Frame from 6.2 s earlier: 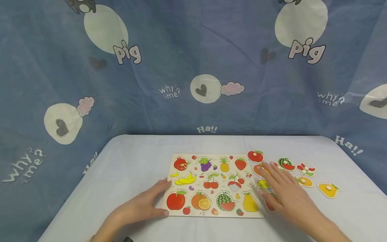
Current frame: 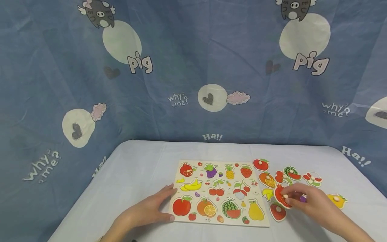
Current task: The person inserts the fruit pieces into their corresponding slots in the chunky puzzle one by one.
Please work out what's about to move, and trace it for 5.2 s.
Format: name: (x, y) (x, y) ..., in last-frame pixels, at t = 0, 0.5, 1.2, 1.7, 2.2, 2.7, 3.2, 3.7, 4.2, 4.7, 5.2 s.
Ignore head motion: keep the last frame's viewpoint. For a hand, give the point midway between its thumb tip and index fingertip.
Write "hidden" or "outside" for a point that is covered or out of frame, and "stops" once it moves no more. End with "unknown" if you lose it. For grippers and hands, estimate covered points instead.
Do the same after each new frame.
red pomegranate puzzle piece: (284, 197) (275, 191) (261, 182) (249, 178) (243, 178) (236, 175) (229, 174) (220, 173) (211, 171) (207, 169) (202, 167)
right hand: (276, 197) (268, 192) (255, 182) (242, 178) (237, 178) (230, 176) (222, 174) (214, 173) (205, 171) (201, 168) (196, 166)

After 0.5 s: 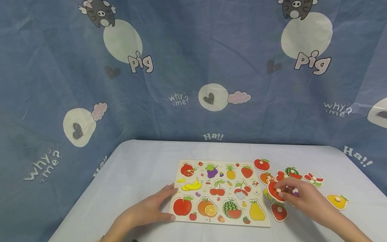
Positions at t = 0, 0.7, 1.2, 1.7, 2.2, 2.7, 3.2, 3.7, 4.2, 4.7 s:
red pomegranate puzzle piece: (276, 192) (262, 182) (250, 178) (244, 178) (237, 175) (229, 174) (221, 173) (212, 171) (207, 169) (203, 167)
right hand: (269, 192) (256, 182) (243, 178) (238, 178) (231, 176) (223, 174) (215, 173) (206, 171) (202, 168) (197, 166)

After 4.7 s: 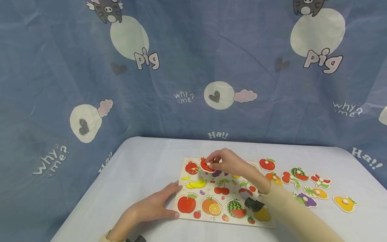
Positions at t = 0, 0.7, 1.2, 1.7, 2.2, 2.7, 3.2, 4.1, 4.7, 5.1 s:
red pomegranate puzzle piece: (208, 165) (200, 165) (196, 163) (194, 164) (192, 166) stops
right hand: (201, 164) (194, 163) (190, 162) (188, 162) (186, 165) (185, 166) (185, 167) (192, 164) (203, 163) (210, 163)

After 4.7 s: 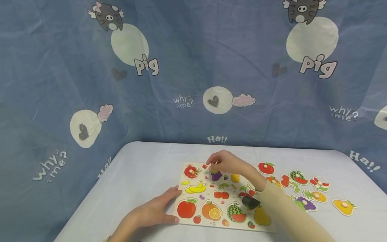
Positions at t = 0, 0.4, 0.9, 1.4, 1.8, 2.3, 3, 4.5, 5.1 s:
right hand: (203, 166) (210, 166) (217, 169) (227, 171) (234, 172) (243, 176) (259, 186) (296, 202) (297, 204)

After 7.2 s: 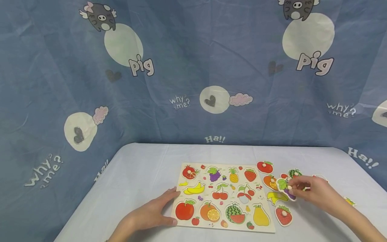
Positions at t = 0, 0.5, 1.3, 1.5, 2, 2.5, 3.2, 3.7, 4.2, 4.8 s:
purple grape puzzle piece: (287, 189) (276, 187) (263, 183) (260, 182) (253, 180) (247, 175) (237, 170) (228, 170) (222, 172) (216, 171)
right hand: (281, 190) (270, 186) (258, 183) (255, 183) (248, 180) (242, 176) (232, 171) (223, 171) (217, 171) (211, 171)

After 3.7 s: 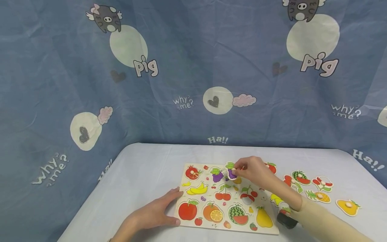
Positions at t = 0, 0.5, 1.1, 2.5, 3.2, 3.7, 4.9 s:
purple grape puzzle piece: (232, 171) (225, 172) (219, 172) (217, 175) stops
right hand: (227, 172) (220, 172) (214, 171) (211, 175) (211, 174) (214, 172) (236, 171)

